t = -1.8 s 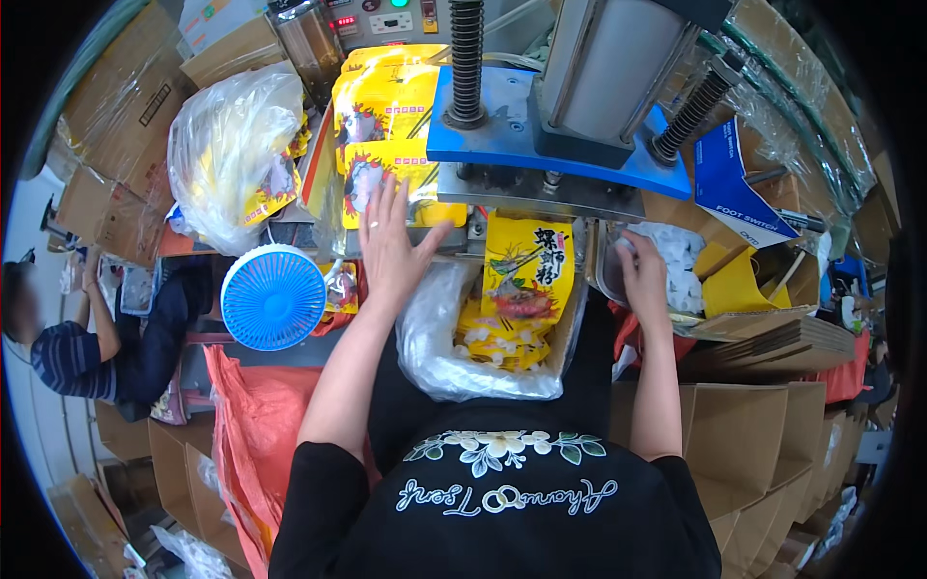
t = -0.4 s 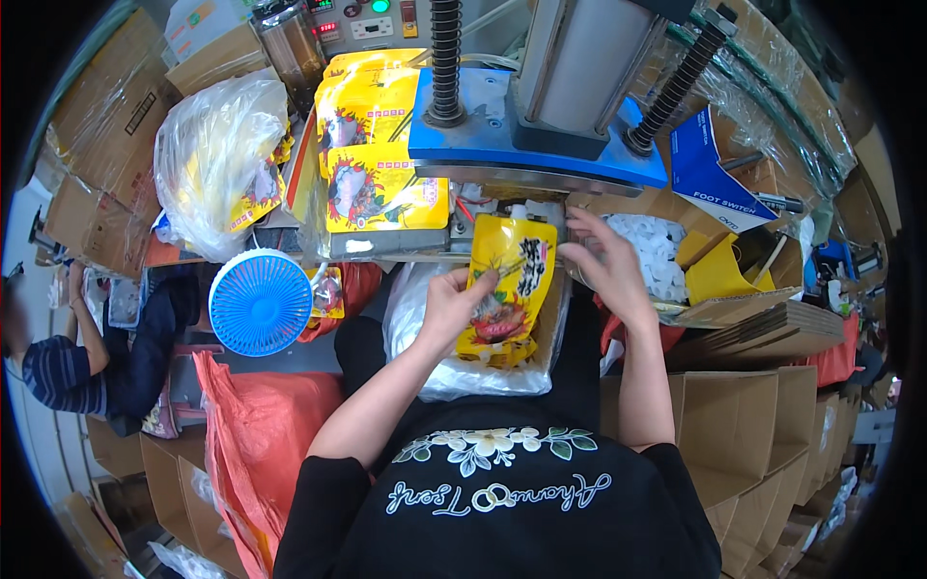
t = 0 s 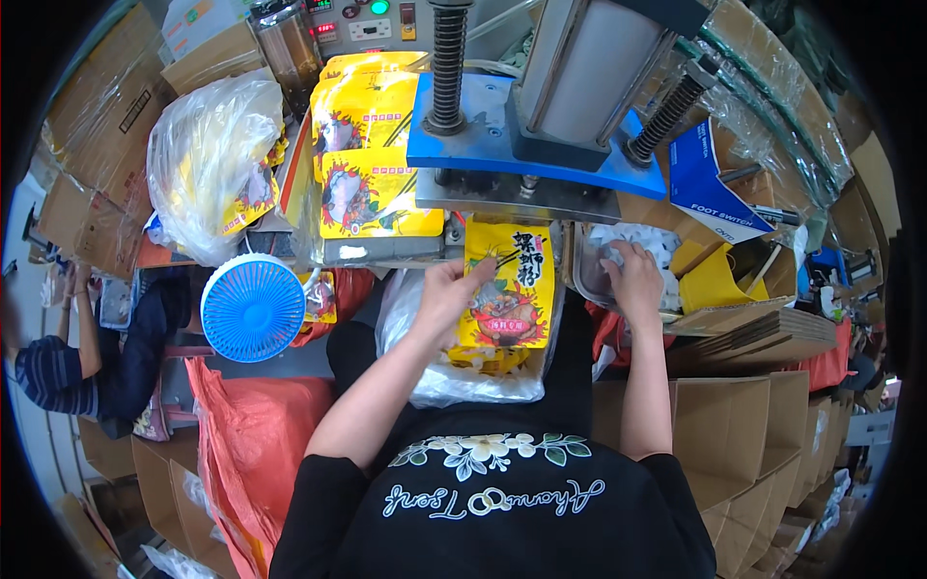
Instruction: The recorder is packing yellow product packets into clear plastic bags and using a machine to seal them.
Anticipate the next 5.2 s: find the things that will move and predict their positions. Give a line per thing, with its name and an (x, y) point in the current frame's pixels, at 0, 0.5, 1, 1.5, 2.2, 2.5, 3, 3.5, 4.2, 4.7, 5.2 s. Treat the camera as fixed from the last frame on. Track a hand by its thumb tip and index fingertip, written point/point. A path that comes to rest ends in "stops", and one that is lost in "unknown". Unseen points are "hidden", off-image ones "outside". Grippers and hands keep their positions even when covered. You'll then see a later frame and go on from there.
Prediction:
yellow printed pouch: (380, 198) (412, 251) (500, 300) (506, 281) (503, 271) (503, 271) hidden hidden hidden hidden hidden
yellow printed pouch: hidden (383, 198) (383, 198) (383, 198) (463, 284) (501, 319) (510, 285) (503, 275) hidden hidden hidden
yellow printed pouch: hidden hidden hidden hidden (383, 200) (383, 200) (383, 200) (384, 227) (500, 313) (510, 290) (494, 274)
white plastic spout: (610, 255) (595, 251) (514, 248) hidden hidden hidden hidden hidden hidden hidden hidden
white plastic spout: hidden hidden hidden hidden (553, 274) (526, 286) hidden hidden hidden hidden hidden
white plastic spout: hidden hidden hidden hidden hidden hidden hidden (634, 252) (534, 284) (520, 219) hidden
left hand: (489, 265)/(493, 272) (400, 282)/(398, 272) (479, 302)/(479, 304) (481, 256)/(475, 255) (454, 311)/(454, 306) (485, 332)/(480, 332) (493, 262)/(496, 267) (378, 266)/(380, 237) (471, 322)/(470, 318) (495, 278)/(496, 284) (438, 240)/(441, 235)
right hand: (612, 261)/(617, 247) (594, 260)/(593, 242) (543, 274)/(546, 242) (601, 287)/(607, 278) (555, 285)/(555, 265) (527, 302)/(523, 274) (583, 282)/(590, 265) (627, 258)/(623, 247) (535, 296)/(535, 275) (587, 257)/(592, 231) (620, 246)/(600, 233)

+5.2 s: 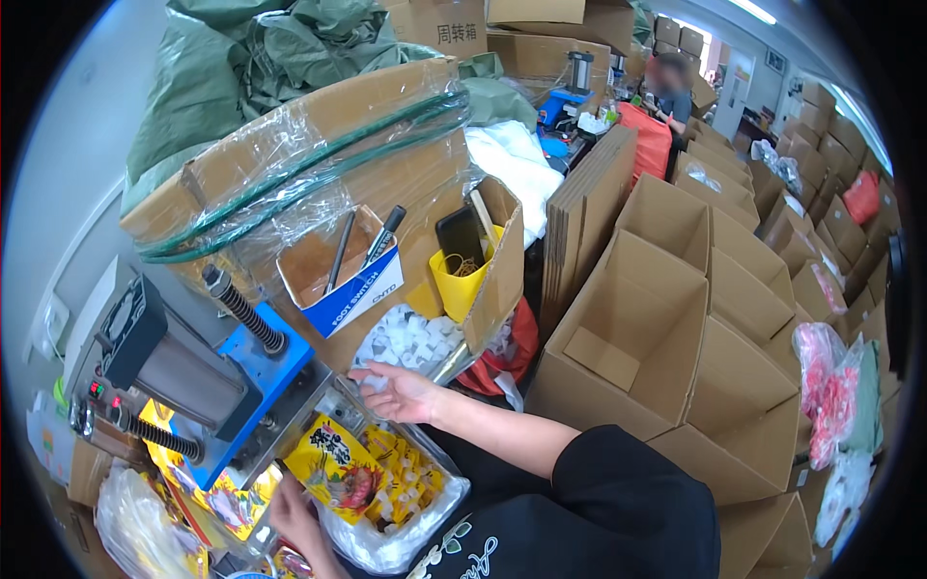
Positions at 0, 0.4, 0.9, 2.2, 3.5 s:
yellow printed pouch: (239, 499) (248, 513) (367, 494) (348, 456) hidden
yellow printed pouch: hidden hidden (237, 492) (284, 504) (348, 450)
white plastic spout: (371, 381) (375, 393) (365, 460) hidden hidden
left hand: (292, 483)/(293, 475) (274, 530)/(261, 522) (378, 503)/(376, 500) (293, 527)/(289, 523) (298, 503)/(254, 494)
right hand: (372, 364)/(353, 374) (373, 385)/(357, 381) (370, 470)/(362, 461) (393, 387)/(384, 380) (388, 382)/(380, 375)

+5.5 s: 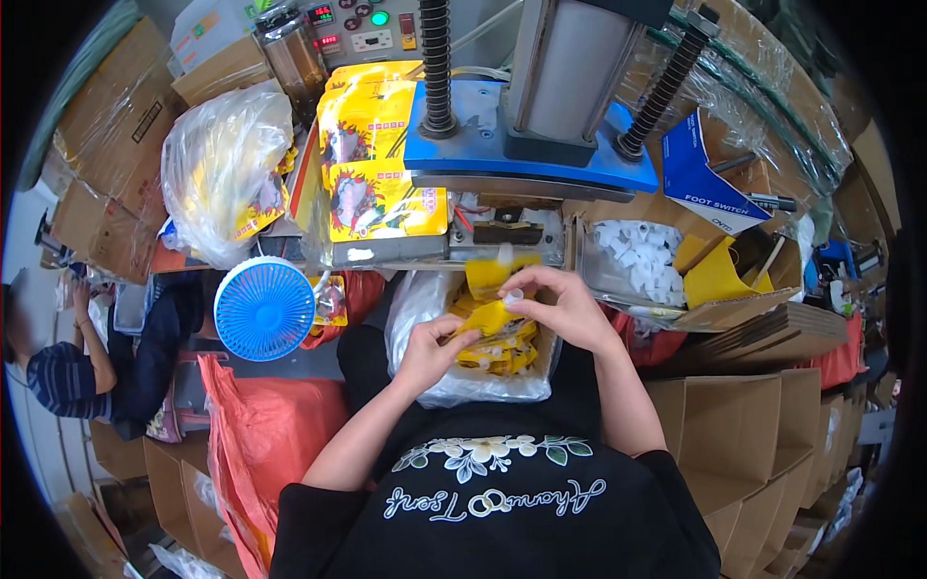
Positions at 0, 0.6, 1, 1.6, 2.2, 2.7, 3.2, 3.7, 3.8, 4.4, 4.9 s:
yellow printed pouch: (492, 320) (507, 286) (514, 286) (514, 286) (514, 286) (514, 286) (514, 286) hidden hidden hidden hidden
yellow printed pouch: (387, 203) (387, 203) (397, 224) (392, 224) (436, 248) (485, 311) (511, 326) (505, 276) (493, 275) (500, 266) (500, 266)
yellow printed pouch: hidden hidden hidden hidden hidden (394, 217) (394, 217) (394, 217) (394, 217) (386, 246) (371, 222)
white plastic spout: (513, 298) hidden hidden (464, 251) (464, 251) (464, 251) (464, 251) hidden hidden hidden hidden
left hand: (474, 335)/(472, 334) (495, 254)/(503, 262) (420, 267)/(403, 227) (379, 260)/(379, 240) (415, 274)/(415, 268) (459, 342)/(460, 333) (489, 330)/(490, 332) (473, 252)/(479, 253) (450, 253)/(459, 255) (380, 281)/(360, 247) (395, 249)/(390, 241)
right hand: (514, 308)/(507, 287) (631, 275)/(639, 260) (610, 261)/(613, 254) (589, 270)/(594, 258) (610, 261)/(615, 252) (510, 325)/(505, 309) (530, 301)/(521, 284) (498, 361)/(489, 347) (445, 358)/(444, 333) (483, 395)/(478, 382) (610, 285)/(606, 268)

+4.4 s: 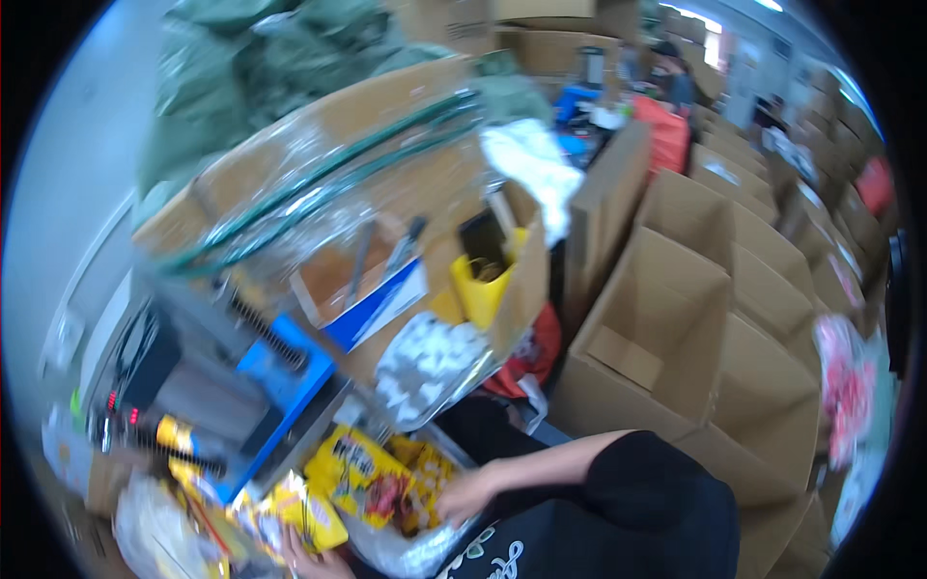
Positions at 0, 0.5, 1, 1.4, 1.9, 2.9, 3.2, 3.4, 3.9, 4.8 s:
yellow printed pouch: (290, 518) (266, 515) (355, 498) (380, 491) (389, 481) (373, 469) (376, 459) (376, 459) hidden hidden
yellow printed pouch: hidden hidden (279, 504) (279, 504) (279, 504) (279, 504) (298, 504) (315, 506) (401, 488) (374, 457)
yellow printed pouch: hidden hidden hidden hidden hidden hidden hidden (280, 499) (280, 499) (299, 512)
white plastic spout: hidden hidden hidden (405, 427) (390, 451) hidden hidden hidden hidden hidden
left hand: (321, 530)/(288, 521) (303, 507)/(296, 506) (355, 501)/(357, 491) (395, 509)/(387, 506) (396, 496)/(396, 495) (352, 471)/(349, 466) (318, 521)/(308, 514) (320, 525)/(313, 518) (407, 502)/(404, 498) (332, 524)/(317, 517)
right hand: (460, 529)/(452, 522) (449, 379)/(435, 373) (450, 337)/(444, 319) (410, 433)/(402, 420) (392, 458)/(387, 444) (427, 405)/(420, 393) (440, 396)/(434, 385) (422, 395)/(411, 386) (392, 472)/(388, 464) (426, 371)/(424, 368)

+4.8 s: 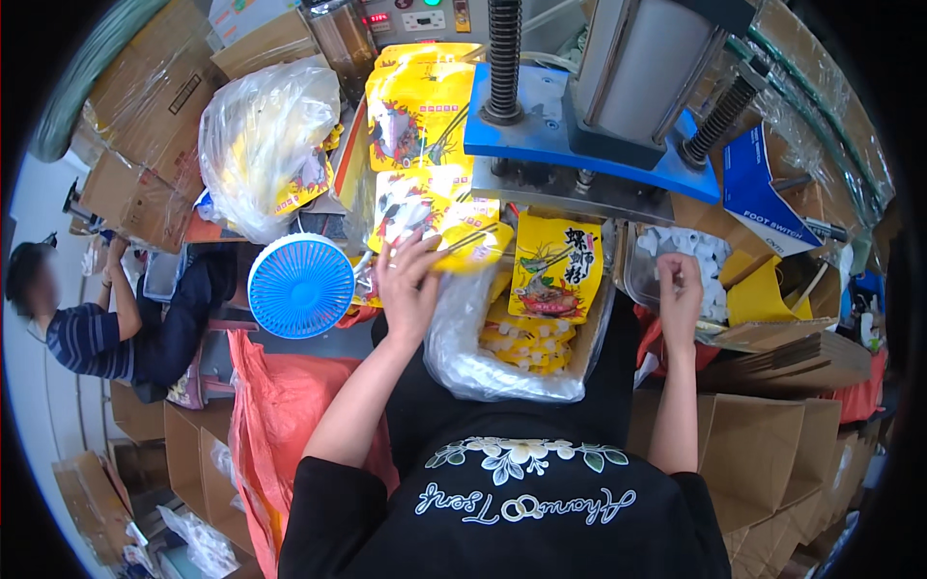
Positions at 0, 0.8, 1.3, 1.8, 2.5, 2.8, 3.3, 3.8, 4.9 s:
yellow printed pouch: (439, 232) (549, 297) (551, 257) (559, 268) hidden hidden hidden hidden hidden
yellow printed pouch: hidden (433, 205) (433, 205) (458, 243) (550, 297) (557, 274) (558, 267) hidden hidden
yellow printed pouch: hidden hidden hidden (434, 206) (434, 206) (434, 206) (435, 214) (535, 320) (560, 271)
yellow printed pouch: hidden hidden hidden hidden hidden hidden hidden (434, 210) (435, 238)
white plastic spout: (665, 271) (563, 235) hidden hidden hidden hidden hidden hidden hidden
white plastic spout: hidden hidden (645, 243) (656, 262) (567, 228) hidden hidden hidden hidden
white plastic spout: hidden hidden hidden hidden hidden hidden (688, 259) (568, 309) hidden
left hand: (443, 270)/(440, 251) (533, 285)/(532, 293) (523, 237)/(509, 220) (454, 260)/(452, 248) (546, 277)/(546, 283) (545, 245)/(549, 252) (426, 253)/(427, 245) (525, 339)/(522, 332) (424, 255)/(426, 246)
right hand: (662, 268)/(663, 264) (601, 263)/(607, 233) (644, 252)/(648, 236) (655, 269)/(657, 252) (624, 268)/(627, 245) (690, 289)/(701, 278) (682, 266)/(689, 250) (565, 317)/(565, 303) (650, 273)/(657, 259)

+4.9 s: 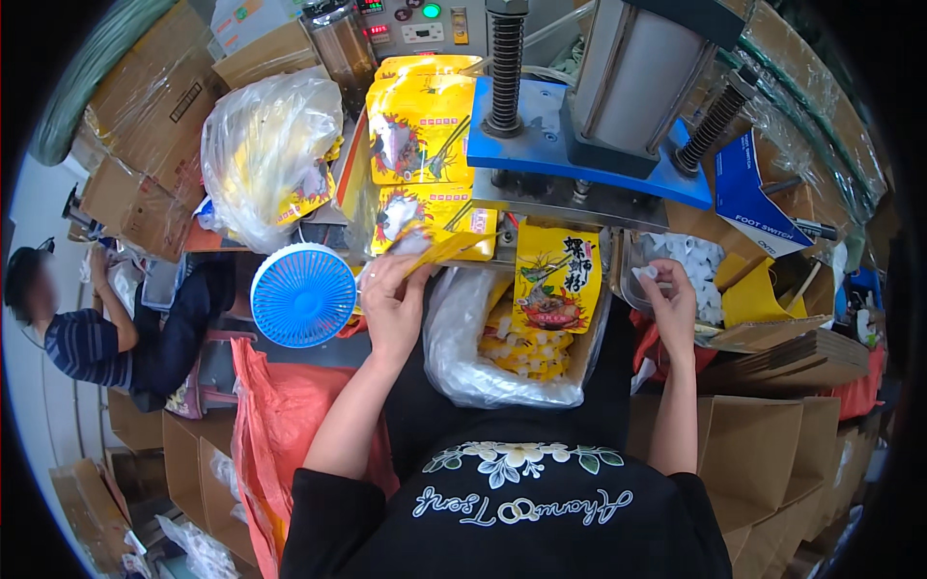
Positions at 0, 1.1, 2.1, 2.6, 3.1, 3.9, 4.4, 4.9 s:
yellow printed pouch: (435, 250) (543, 279) hidden hidden hidden hidden hidden hidden
yellow printed pouch: (432, 214) (432, 214) (545, 312) (550, 284) (553, 288) (553, 288) (553, 288) hidden
yellow printed pouch: hidden hidden (427, 219) (427, 219) (414, 236) (505, 299) (540, 323) (548, 290)
white plastic spout: hidden (657, 286) (558, 266) hidden hidden hidden hidden hidden
white plastic spout: hidden hidden hidden hidden hidden (675, 255) (620, 238) (555, 222)
left hand: (424, 268)/(426, 258) (526, 259)/(518, 247) (523, 319)/(522, 318) (532, 261)/(537, 264) (423, 255)/(424, 243) (494, 307)/(494, 304) (519, 337)/(516, 329) (540, 274)/(543, 278)
right hand: (645, 279)/(651, 265) (658, 295)/(663, 279) (575, 295)/(583, 253) (676, 283)/(688, 265) (665, 269)/(671, 263) (664, 254)/(668, 252) (564, 320)/(573, 308) (616, 292)/(615, 293)

